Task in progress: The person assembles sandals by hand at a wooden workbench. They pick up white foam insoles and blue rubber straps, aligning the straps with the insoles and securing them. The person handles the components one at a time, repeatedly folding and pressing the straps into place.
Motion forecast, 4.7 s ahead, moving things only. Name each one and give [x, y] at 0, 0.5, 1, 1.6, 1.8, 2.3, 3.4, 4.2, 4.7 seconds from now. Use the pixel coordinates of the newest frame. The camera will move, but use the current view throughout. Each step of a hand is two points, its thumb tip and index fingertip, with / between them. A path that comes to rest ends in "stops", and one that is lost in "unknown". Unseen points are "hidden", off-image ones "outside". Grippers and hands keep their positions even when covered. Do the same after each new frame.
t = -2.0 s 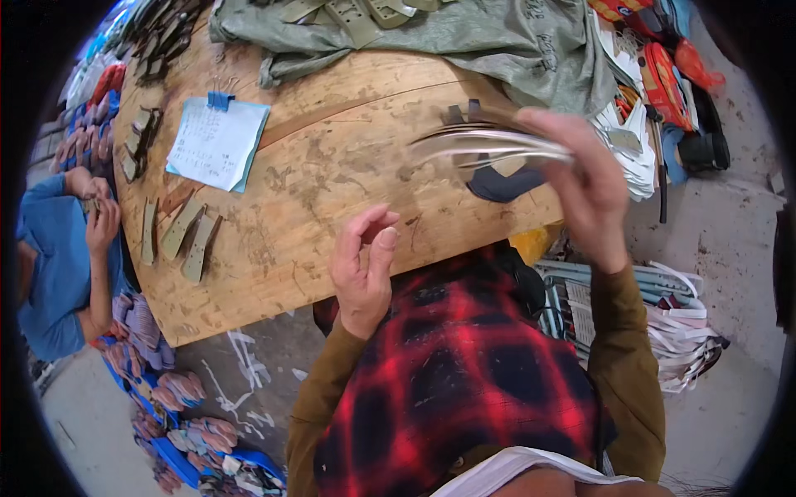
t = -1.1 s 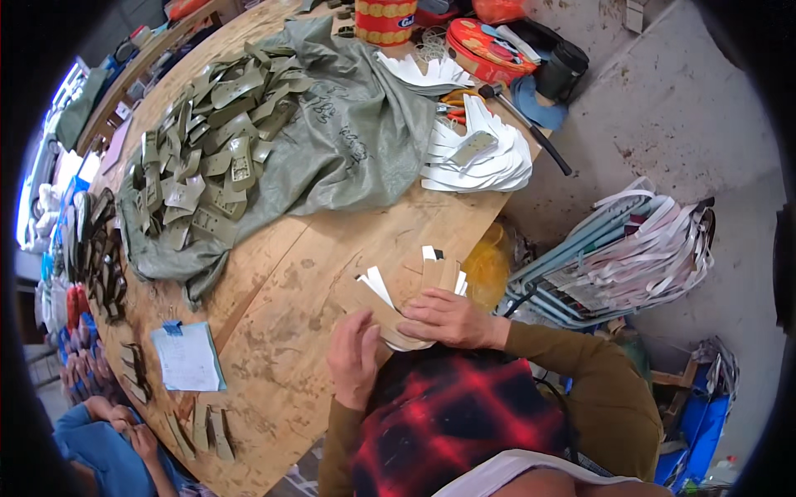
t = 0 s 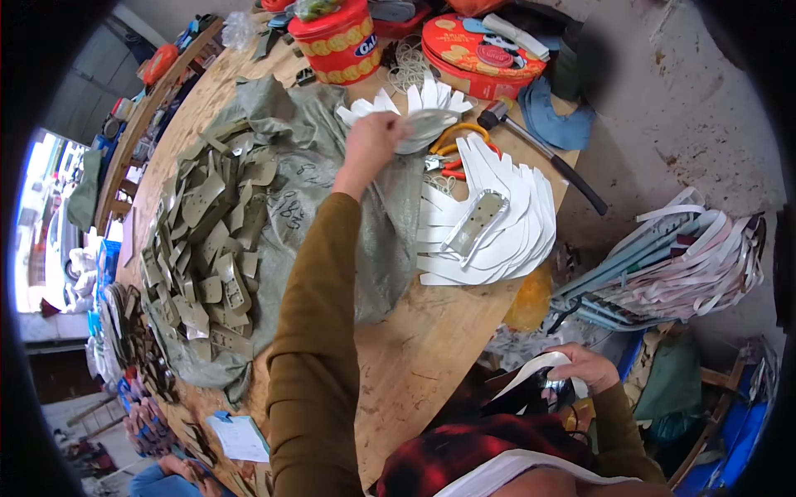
stack of tan, white and black cutouts: [529, 383] [522, 372] [605, 226] [483, 43] [498, 42] stops
green woven sack with olive shanks: [292, 224] [295, 229] [286, 229] [286, 229] [286, 229] [286, 229] [286, 229] [259, 224] [253, 222]
large stack of white V-shaped cutouts: [498, 226] [498, 226] [498, 226] [498, 226] [498, 226] [494, 227] [390, 370] [337, 403] [337, 403]
metal-rimmed olive shank: [478, 225] [478, 225] [478, 225] [478, 225] [478, 225] [467, 178] [386, 382] [315, 446] [244, 407]
left hand: [409, 131]/[399, 127] [401, 119]/[396, 120] [423, 139]/[409, 130] [421, 135]/[400, 103] [473, 191]/[450, 156] [473, 203]/[457, 188] [376, 395]/[375, 369] [328, 440]/[304, 430] [254, 406]/[239, 402]
right hand: [551, 377]/[535, 368] [542, 363]/[527, 359] [654, 224]/[637, 191] [493, 55]/[497, 23] [534, 97]/[528, 81] [535, 265]/[507, 208] [426, 418]/[407, 388] [368, 284]/[348, 273] [392, 258]/[370, 244]

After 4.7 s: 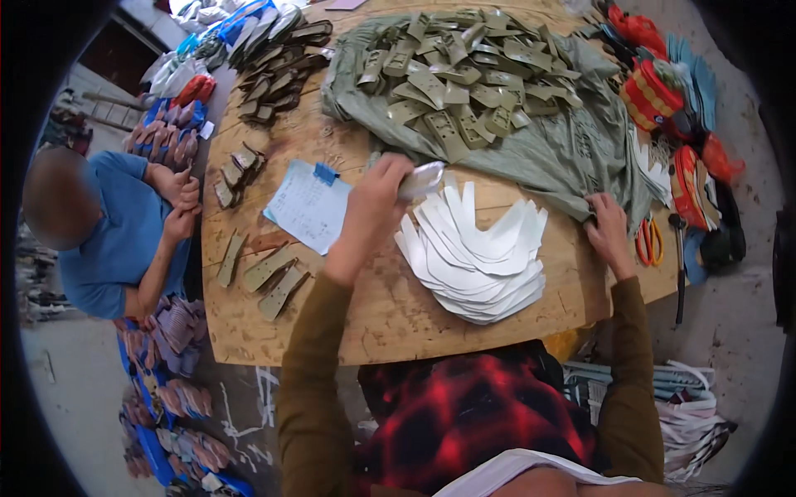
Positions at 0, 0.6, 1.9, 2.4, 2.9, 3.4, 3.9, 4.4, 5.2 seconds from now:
green woven sack with olive shanks: [485, 99] [476, 105] [488, 119] [495, 109] stops
large stack of white V-shaped cutouts: [475, 261] [475, 261] [475, 261] [469, 262] [465, 260] [478, 255] [541, 272] [463, 254] [436, 232]
metal-rimmed olive shank: [423, 180] [370, 229] [346, 301] stops
notepad with blue binder clip: [308, 206] [308, 206] [308, 206] [308, 206] [308, 206] [335, 207] [617, 275] [605, 277] [605, 277]
left hand: [411, 191]/[410, 173] [384, 241]/[355, 227] [380, 164]/[387, 140] [415, 214]/[418, 195] [340, 234]/[325, 205] [309, 164]/[300, 168] [639, 232]/[626, 227] [533, 303]/[532, 249] [498, 280]/[475, 233]
right hand: [591, 220]/[589, 200] [415, 143]/[423, 131] [432, 166]/[430, 160] [497, 192]/[488, 176] [476, 317]/[482, 270] [509, 262]/[515, 231] [688, 291]/[684, 269] [577, 279]/[578, 263] [494, 250]/[486, 226]

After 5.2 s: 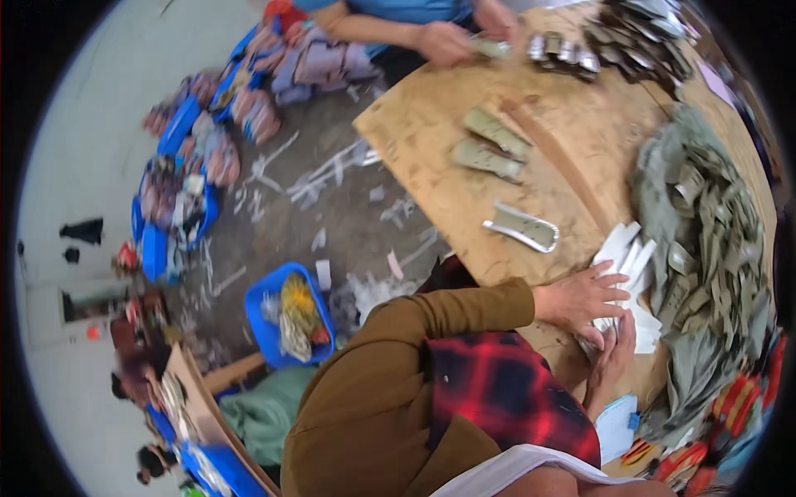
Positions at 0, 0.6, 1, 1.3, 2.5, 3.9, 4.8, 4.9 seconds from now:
large stack of white V-shaped cutouts: [624, 286] [607, 286] [631, 289] [625, 297] [621, 304] stops
single white V-shaped cutout: hidden hidden hidden hidden hidden hidden [668, 336] [683, 354]
left hand: [597, 350]/[624, 312] [595, 339]/[609, 308] [534, 291]/[521, 281] [524, 286]/[515, 285] [595, 325]/[615, 297] [597, 312]/[612, 281] [591, 321]/[608, 276] [590, 319]/[607, 275]
right hand: [612, 332]/[625, 314] [635, 317]/[636, 309] [641, 310]/[647, 302] [635, 320]/[640, 310] [612, 314]/[618, 312] [620, 294]/[625, 294] [658, 340]/[661, 338] [670, 363]/[672, 357]

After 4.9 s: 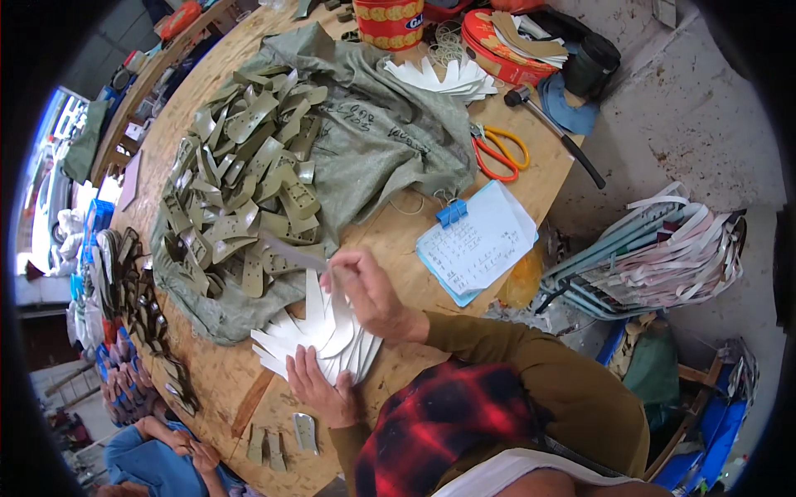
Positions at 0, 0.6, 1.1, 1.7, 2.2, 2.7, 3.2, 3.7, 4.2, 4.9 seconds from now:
single white V-shaped cutout: [317, 265] [312, 354] [305, 370] [298, 361] [314, 348] stops
left hand: [347, 372]/[309, 349] [322, 403]/[301, 364] [325, 372]/[328, 360] [295, 376]/[302, 364] [452, 354]/[443, 329] [453, 311]/[437, 286] [447, 306]/[432, 284] [443, 304]/[428, 279] [435, 300]/[428, 275] [436, 304]/[425, 279]
right hand: [337, 274]/[331, 270] [324, 351]/[320, 343] [369, 361]/[351, 344] [480, 319]/[468, 297] [479, 316]/[468, 298] [464, 319]/[451, 297] [464, 315]/[457, 296] [464, 313]/[454, 298] [465, 311]/[455, 297] [561, 111]/[575, 101]

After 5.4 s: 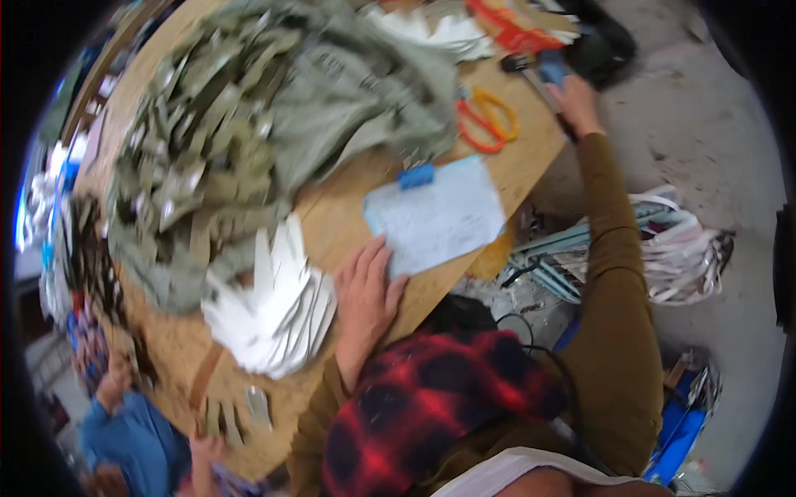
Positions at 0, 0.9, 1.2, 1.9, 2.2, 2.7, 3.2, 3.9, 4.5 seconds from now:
stack of blue straps: [553, 72] [243, 296] [253, 332] [249, 333] [253, 339] [241, 338] stops
single blue strap: hidden hidden hidden hidden [267, 313] [245, 342] [204, 334] [219, 335] [235, 320]
left hand: [402, 279]/[388, 251] [322, 414]/[323, 371] [280, 408]/[275, 384] [267, 350]/[253, 342] [268, 354]/[254, 344] [275, 350]/[268, 332] [205, 337]/[206, 310] [224, 341]/[230, 327] [241, 324]/[247, 314]
right hand: [544, 87]/[562, 86] [295, 302]/[302, 276] [280, 352]/[262, 320] [274, 336]/[271, 325] [266, 304]/[264, 288] [253, 353]/[228, 329] [257, 145]/[279, 111] [237, 333]/[219, 328] [245, 315]/[236, 312]

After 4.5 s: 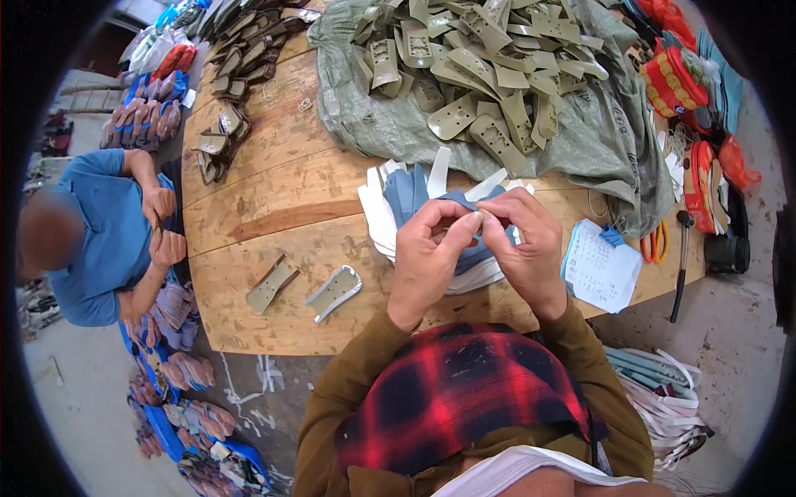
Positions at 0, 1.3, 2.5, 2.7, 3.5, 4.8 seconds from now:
single blue strap: [463, 209] [442, 205] [443, 203] [477, 221] [469, 233] [428, 217]
olive perforated shank: hidden hidden [571, 180] [565, 198] [521, 233] [491, 280]
left hand: [468, 216]/[471, 214] [431, 214]/[470, 208] [416, 198]/[447, 183] [441, 206]/[477, 194] [454, 226]/[483, 209] [445, 233]/[455, 228]
right hand: [487, 215]/[483, 205] [468, 234]/[463, 217] [590, 181]/[594, 181] [571, 199]/[579, 205] [504, 252]/[510, 218] [495, 275]/[496, 260]

